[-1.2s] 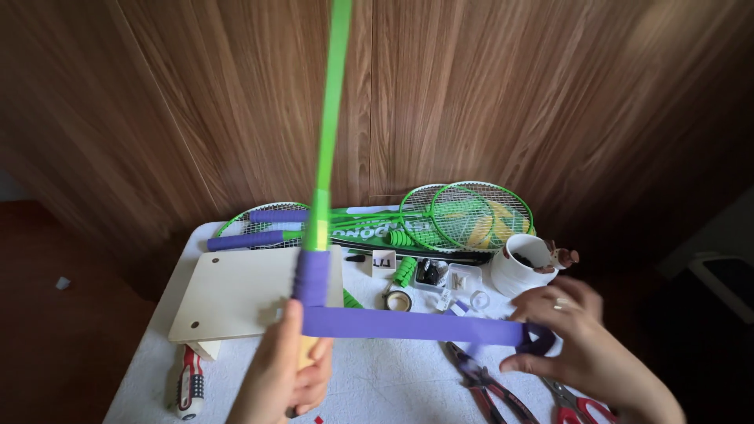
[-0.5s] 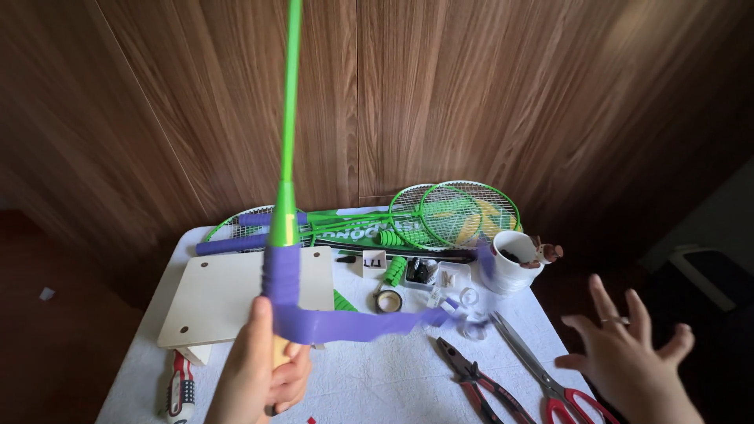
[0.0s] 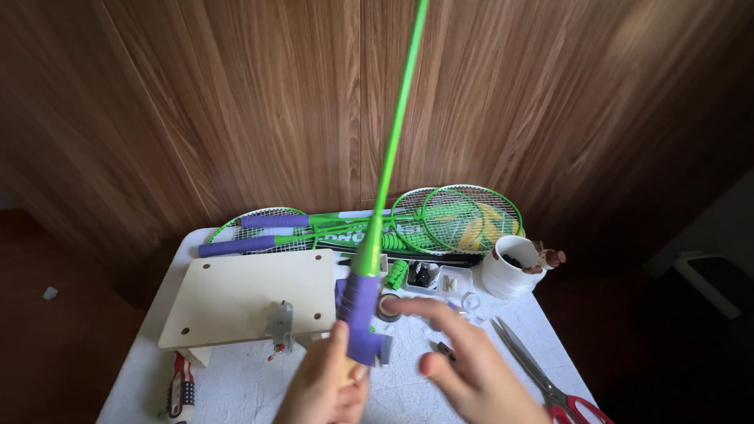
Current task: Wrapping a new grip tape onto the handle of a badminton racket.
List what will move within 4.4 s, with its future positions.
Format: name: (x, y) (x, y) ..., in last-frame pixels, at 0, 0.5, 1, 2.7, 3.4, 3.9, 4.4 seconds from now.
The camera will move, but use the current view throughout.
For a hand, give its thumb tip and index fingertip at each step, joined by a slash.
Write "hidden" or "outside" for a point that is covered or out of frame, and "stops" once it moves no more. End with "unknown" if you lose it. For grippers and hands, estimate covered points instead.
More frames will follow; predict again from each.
green badminton racket: (376, 220) (394, 240) (428, 270) (431, 274) (397, 248) (394, 254) (385, 267)
purple grip tape: (368, 345) (389, 349) (385, 351) (394, 348) (403, 355) (406, 351) (404, 364)
left hand: (339, 327)/(356, 375) (341, 339)/(386, 378) (405, 398)/(424, 344) (403, 384)/(426, 401) (381, 352)/(402, 340) (373, 376)/(376, 364) (354, 349)/(401, 346)
right hand: (418, 357)/(404, 312) (389, 356)/(406, 354) (403, 399)/(391, 373) (412, 401)/(402, 385) (397, 374)/(391, 342) (390, 368)/(394, 352) (387, 396)/(382, 380)

